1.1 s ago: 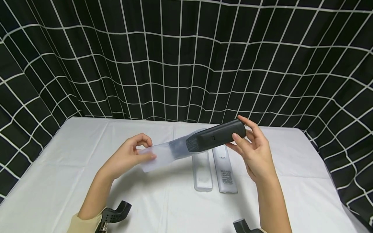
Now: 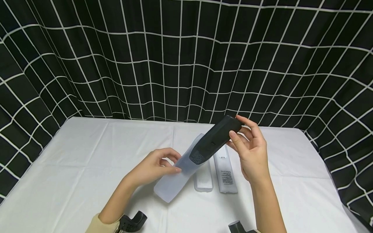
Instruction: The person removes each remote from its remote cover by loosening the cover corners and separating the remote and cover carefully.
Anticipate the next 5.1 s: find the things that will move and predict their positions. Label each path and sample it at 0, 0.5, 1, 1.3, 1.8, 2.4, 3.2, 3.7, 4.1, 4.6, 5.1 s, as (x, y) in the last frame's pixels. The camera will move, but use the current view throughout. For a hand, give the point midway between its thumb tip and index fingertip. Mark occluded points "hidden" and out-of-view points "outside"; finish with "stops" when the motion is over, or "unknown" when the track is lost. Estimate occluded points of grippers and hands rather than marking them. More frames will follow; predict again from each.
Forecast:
black remote control: (211, 144) (213, 140) (214, 140) (215, 140) (217, 139) (218, 139) (223, 139) (220, 139) (224, 138) (226, 135) (230, 134)
right hand: (236, 124) (232, 126) (233, 125) (235, 125) (238, 125) (240, 125) (246, 123) (242, 123) (248, 121) (253, 121) (257, 119)

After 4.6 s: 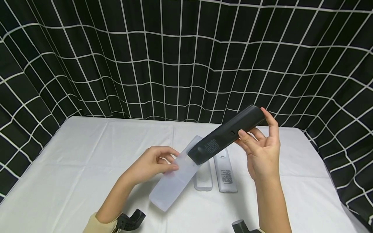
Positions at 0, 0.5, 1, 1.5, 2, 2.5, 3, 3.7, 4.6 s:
black remote control: (226, 135) (230, 134) (225, 137) (214, 143) (205, 146) (196, 151) (189, 155) (183, 160) (179, 163)
long translucent remote cover: (177, 175) (175, 171) (171, 165) (162, 158) (152, 153) (141, 149) (130, 149) (118, 151) (103, 155)
left hand: (187, 159) (185, 157) (179, 152) (170, 147) (161, 142) (151, 138) (141, 137) (129, 139) (115, 143)
right hand: (252, 120) (256, 118) (251, 120) (236, 124) (227, 127) (217, 129) (209, 132) (202, 137) (195, 139)

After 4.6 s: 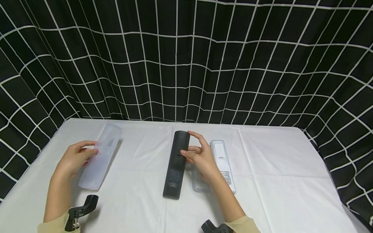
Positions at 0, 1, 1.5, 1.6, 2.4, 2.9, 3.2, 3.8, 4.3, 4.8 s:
long translucent remote cover: (101, 157) (90, 164) stops
left hand: (113, 144) (102, 150) (102, 151) (102, 151) (101, 151) (99, 150) (102, 148) (115, 140) (126, 136) (136, 136)
right hand: (193, 139) (186, 140) (185, 142) (185, 143) (185, 144) (187, 147) (188, 147) (193, 145) (202, 143) (209, 143)

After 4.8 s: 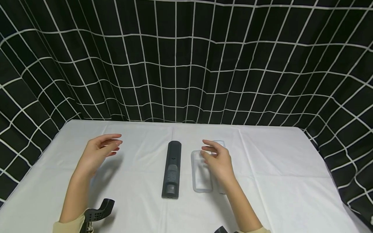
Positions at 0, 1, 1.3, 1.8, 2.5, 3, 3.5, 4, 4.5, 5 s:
left hand: (136, 136) (165, 138) (173, 140) (186, 143) (200, 150) stops
right hand: (209, 144) (215, 145) (215, 146) (216, 146) (214, 148) (213, 151) (212, 153) (213, 152) stops

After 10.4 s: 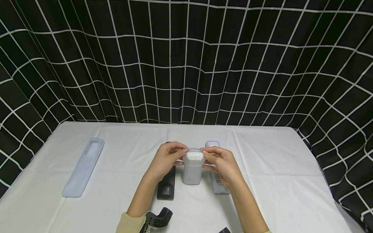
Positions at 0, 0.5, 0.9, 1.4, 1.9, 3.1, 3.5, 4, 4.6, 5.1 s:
small white remote in translucent cover: (193, 166) (193, 166) (193, 166) (193, 165) (193, 165) (196, 162) (197, 160) (199, 156) stops
right hand: (209, 148) (209, 148) (209, 147) (208, 147) (207, 149) (211, 147) (213, 146) (218, 143) (221, 141) (221, 142)

